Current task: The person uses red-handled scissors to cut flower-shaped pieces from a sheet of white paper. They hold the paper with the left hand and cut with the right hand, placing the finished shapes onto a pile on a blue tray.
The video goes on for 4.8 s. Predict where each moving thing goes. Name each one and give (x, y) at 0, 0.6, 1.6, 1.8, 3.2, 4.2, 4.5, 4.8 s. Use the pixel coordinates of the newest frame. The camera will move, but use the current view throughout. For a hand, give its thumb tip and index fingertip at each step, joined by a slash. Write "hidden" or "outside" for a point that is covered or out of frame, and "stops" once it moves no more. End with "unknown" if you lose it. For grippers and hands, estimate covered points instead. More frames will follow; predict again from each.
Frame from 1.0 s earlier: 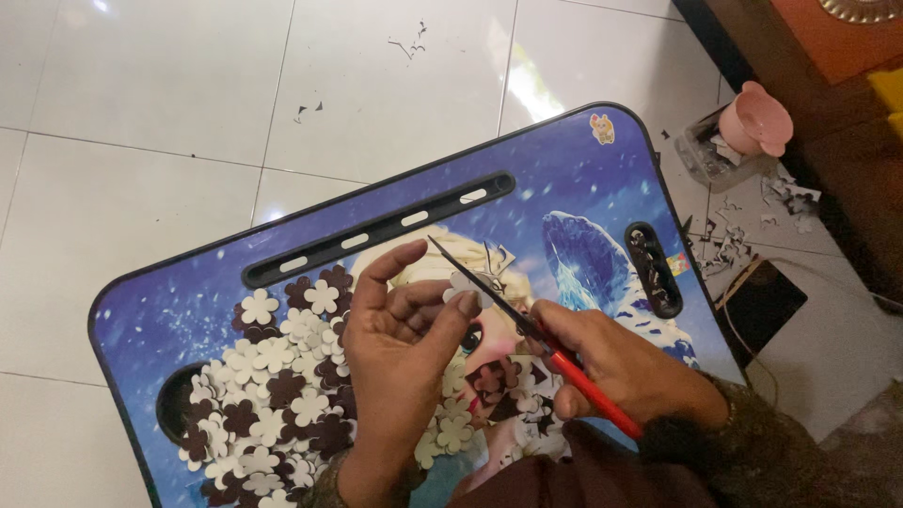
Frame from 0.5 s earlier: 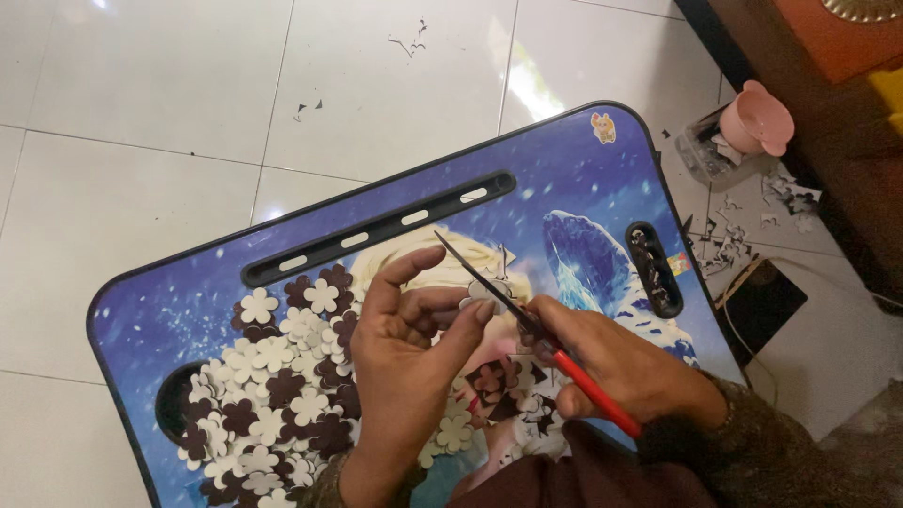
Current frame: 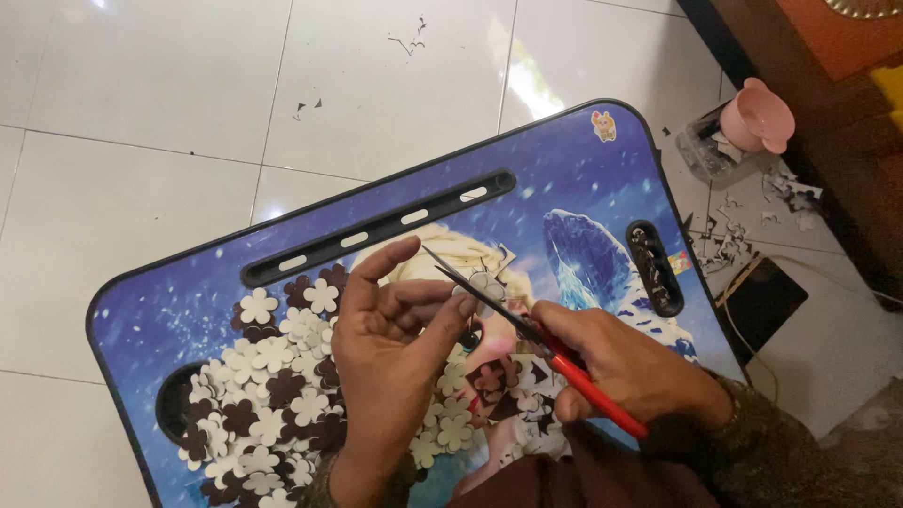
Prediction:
white paper flower cutout: (481, 289) (499, 294) (501, 293) (502, 301) (476, 292) (482, 294) (475, 289) (475, 285)
left hand: (462, 303)/(414, 245) (502, 309)/(481, 274) (497, 301)/(486, 292) (501, 304)/(491, 288) (468, 296)/(447, 267) (483, 307)/(450, 262) (462, 299)/(426, 252) (447, 290)/(408, 242)
right hand: (576, 403)/(532, 342) (569, 390)/(514, 309) (565, 390)/(541, 343) (560, 384)/(514, 321) (574, 393)/(560, 358) (570, 393)/(541, 344) (572, 398)/(554, 351) (580, 393)/(548, 360)

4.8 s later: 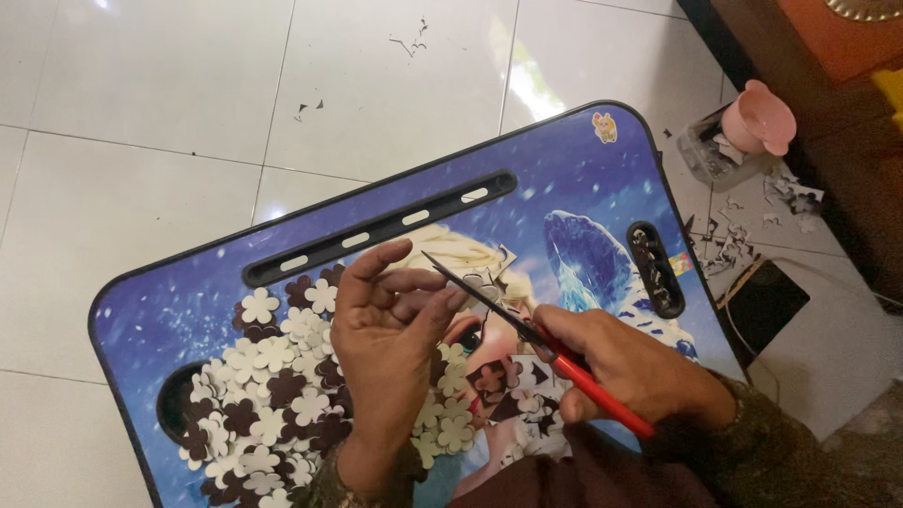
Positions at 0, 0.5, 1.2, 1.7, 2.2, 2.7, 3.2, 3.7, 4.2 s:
red-handled scissors: (540, 341) (538, 340) (545, 336) (541, 332) (540, 331) (546, 330) (550, 335) (549, 335) (545, 307)
white paper flower cutout: (473, 288) (469, 288) (504, 301) (506, 299) (501, 296) (509, 309) (503, 307) (490, 303) (478, 290)
left hand: (445, 293)/(406, 244) (448, 294)/(409, 250) (510, 314)/(488, 290) (514, 315)/(491, 295) (501, 307)/(479, 285) (510, 315)/(498, 290) (500, 316)/(487, 287) (485, 307)/(465, 273) (467, 306)/(443, 252)
right hand: (576, 397)/(546, 362) (564, 400)/(550, 363) (563, 390)/(497, 315) (550, 387)/(499, 305) (543, 392)/(517, 332) (543, 401)/(518, 300) (573, 389)/(522, 306) (569, 388)/(538, 350) (542, 362)/(547, 330)

